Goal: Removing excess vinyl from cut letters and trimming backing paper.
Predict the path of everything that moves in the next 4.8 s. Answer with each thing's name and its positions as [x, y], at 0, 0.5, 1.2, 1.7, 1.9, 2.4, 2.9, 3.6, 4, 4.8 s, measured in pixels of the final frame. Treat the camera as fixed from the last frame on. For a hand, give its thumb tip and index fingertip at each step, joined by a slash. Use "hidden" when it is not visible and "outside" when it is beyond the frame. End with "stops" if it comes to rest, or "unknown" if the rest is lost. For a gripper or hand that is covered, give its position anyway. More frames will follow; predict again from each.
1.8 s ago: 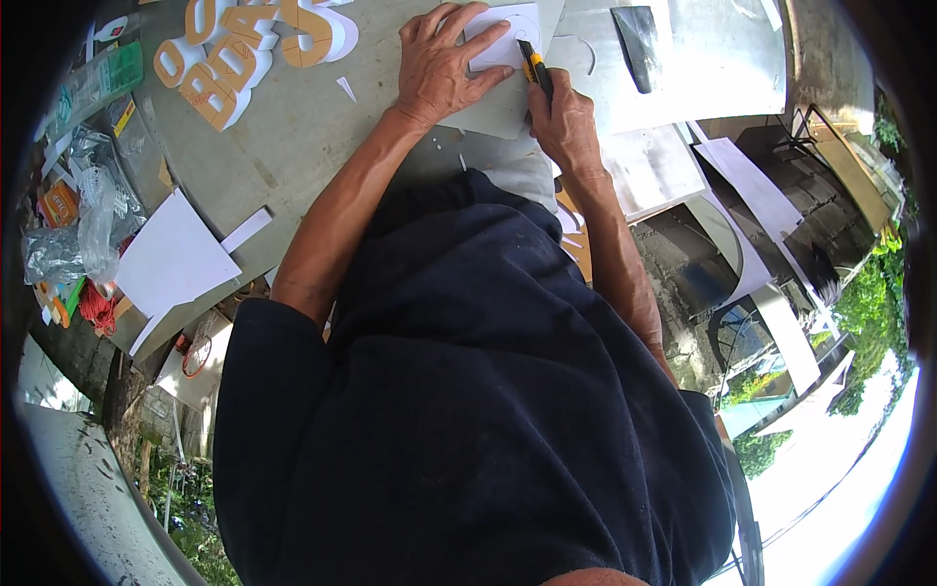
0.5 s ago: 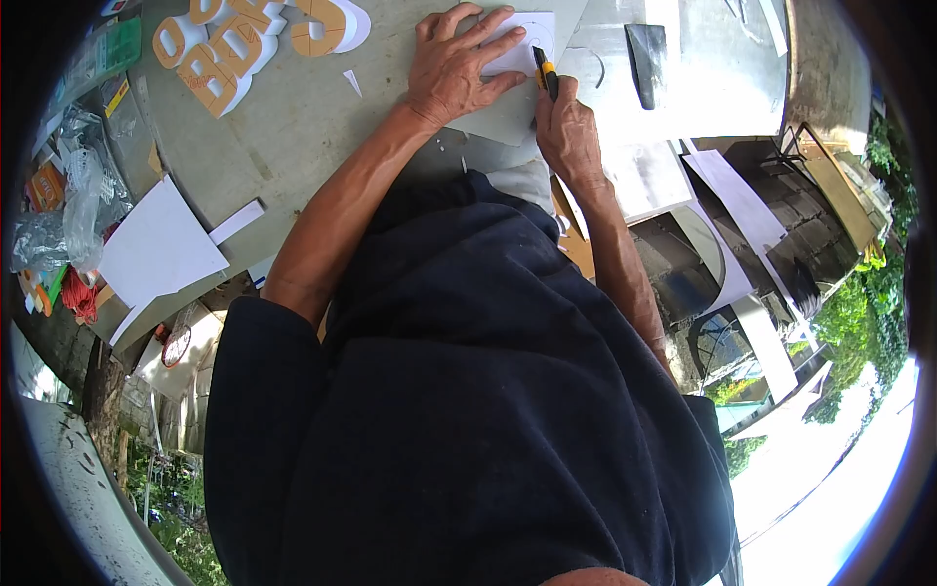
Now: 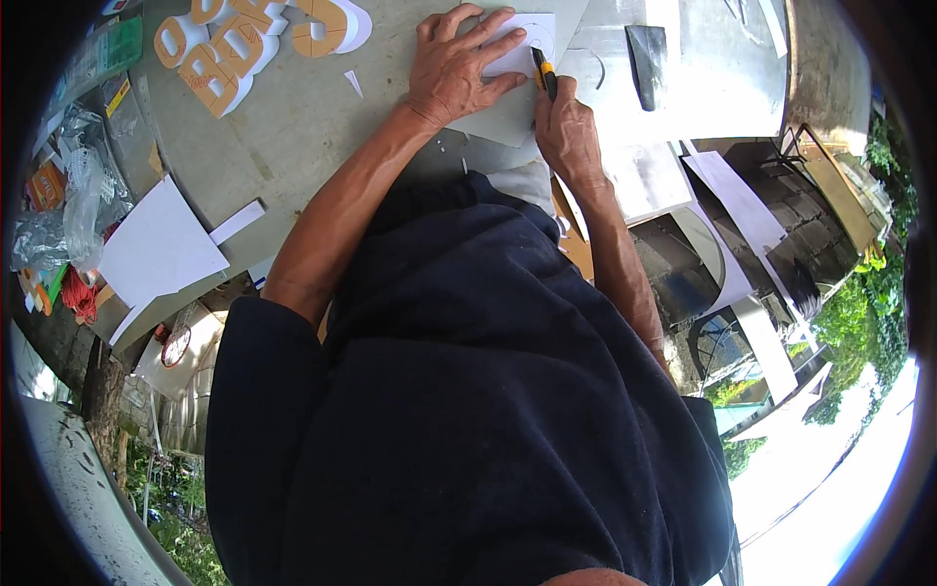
right hand: [540, 96]/[556, 95] [540, 95]/[557, 95] [546, 96]/[557, 95] [550, 97]/[561, 94] [552, 98]/[562, 94] [551, 102]/[564, 97] [551, 104]/[564, 101] [552, 113]/[564, 106] [553, 125]/[563, 119] [551, 87]/[566, 89]

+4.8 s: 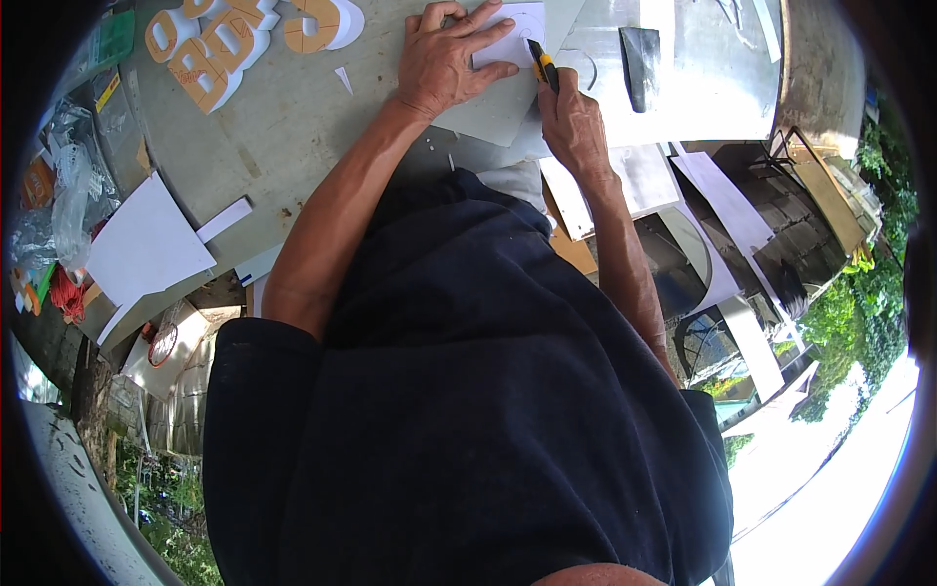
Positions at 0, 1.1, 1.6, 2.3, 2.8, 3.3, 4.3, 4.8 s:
yellow and black utility knife: [549, 75] [538, 63] [540, 78] [542, 116] [568, 118] [564, 105] [533, 103] [534, 99]
small white sheet with traced letter S: [508, 35] [506, 34] [508, 35] [506, 31] [513, 77] [512, 72] [507, 58] [508, 59]
left hand: [515, 71]/[515, 29] [518, 71]/[513, 29] [514, 68]/[510, 29] [513, 66]/[506, 24] [464, 40]/[485, 15] [470, 86]/[494, 58] [500, 85]/[505, 38] [505, 86]/[513, 41]
right hand: [541, 87]/[556, 89] [539, 88]/[550, 84] [542, 104]/[552, 101] [539, 133]/[551, 130] [577, 101]/[564, 107] [572, 83]/[563, 90] [518, 110]/[532, 114] [520, 108]/[535, 111]

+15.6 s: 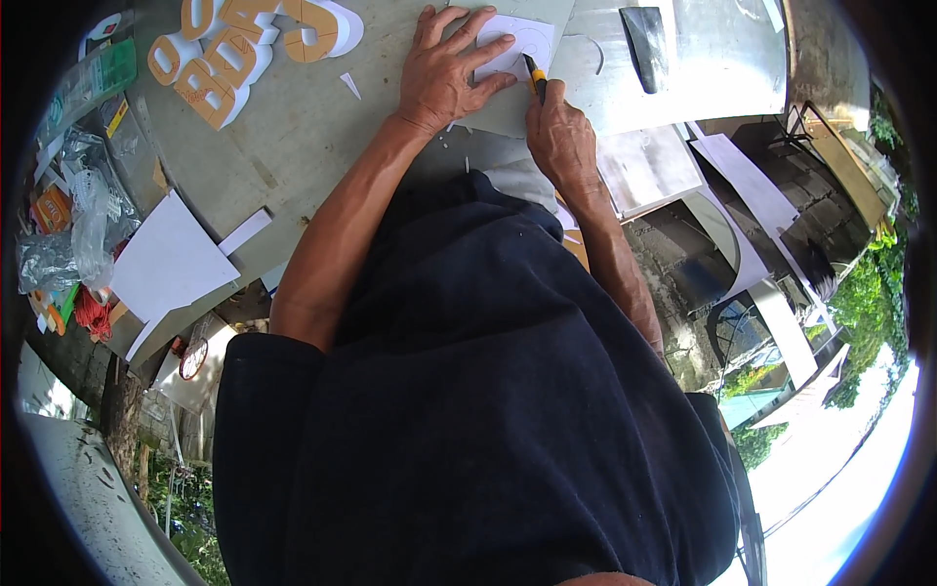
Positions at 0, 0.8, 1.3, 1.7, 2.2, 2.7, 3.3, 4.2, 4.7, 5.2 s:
yellow and black utility knife: [540, 86] [542, 83] [541, 83] [543, 84] [541, 86] [539, 91] [532, 101] [525, 103] [560, 130] [564, 93]
small white sheet with traced letter S: [514, 48] [517, 47] [516, 44] [515, 46] [516, 46] [514, 47] [511, 48] [507, 45] [497, 41] [479, 61]
left hand: [514, 79]/[518, 42] [514, 77]/[514, 43] [514, 74]/[513, 41] [516, 79]/[517, 44] [513, 77]/[513, 43] [509, 77]/[512, 44] [504, 80]/[506, 47] [500, 74]/[497, 43] [487, 70]/[488, 26] [448, 69]/[437, 27]
right hand: [533, 105]/[549, 103] [540, 108]/[552, 104] [542, 109]/[554, 105] [548, 108]/[557, 103] [542, 115]/[552, 108] [543, 116]/[552, 110] [534, 124]/[541, 123] [529, 128]/[535, 123] [549, 120]/[556, 134] [536, 78]/[548, 71]

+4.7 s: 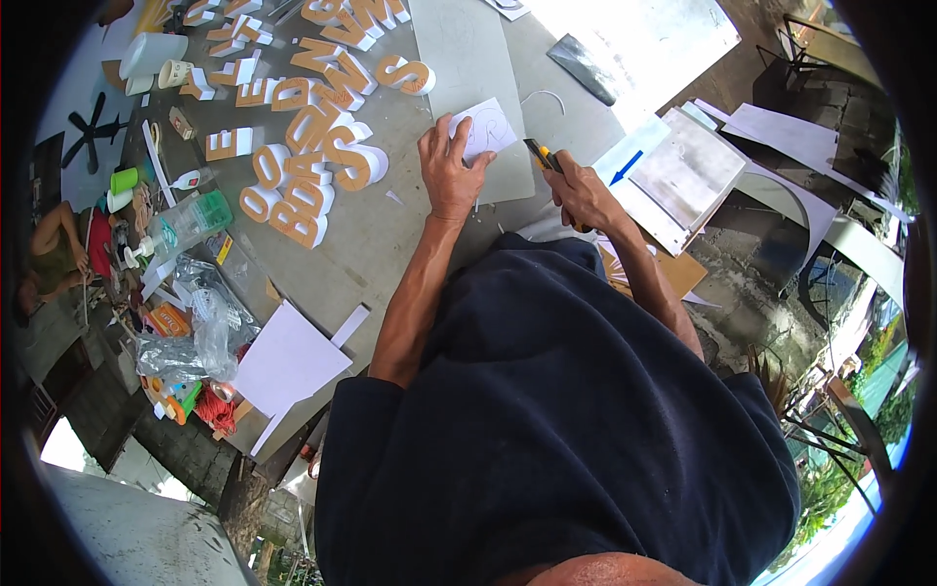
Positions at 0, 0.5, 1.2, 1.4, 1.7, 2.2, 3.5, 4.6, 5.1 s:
yellow and black utility knife: [558, 174] [538, 145] [539, 150] [541, 151] [548, 151] [549, 158] [565, 167] [552, 129] [542, 153]
small white sheet with traced letter S: [483, 129] [471, 151] [472, 161] [474, 160] [480, 157] [488, 158] [485, 160] [485, 141] [491, 140]
left hand: [489, 154]/[469, 122] [454, 165]/[436, 138] [470, 180]/[467, 158] [465, 179]/[463, 159] [456, 181]/[454, 163] [462, 179]/[457, 157] [480, 137]/[486, 123] [493, 170]/[480, 122] [505, 164]/[472, 122]
right hand: [543, 171]/[559, 179] [509, 145]/[522, 134] [507, 163]/[514, 135] [509, 163]/[518, 137] [515, 161]/[524, 137] [520, 170]/[528, 150] [551, 144]/[552, 155] [536, 134]/[548, 133] [526, 152]/[534, 152]

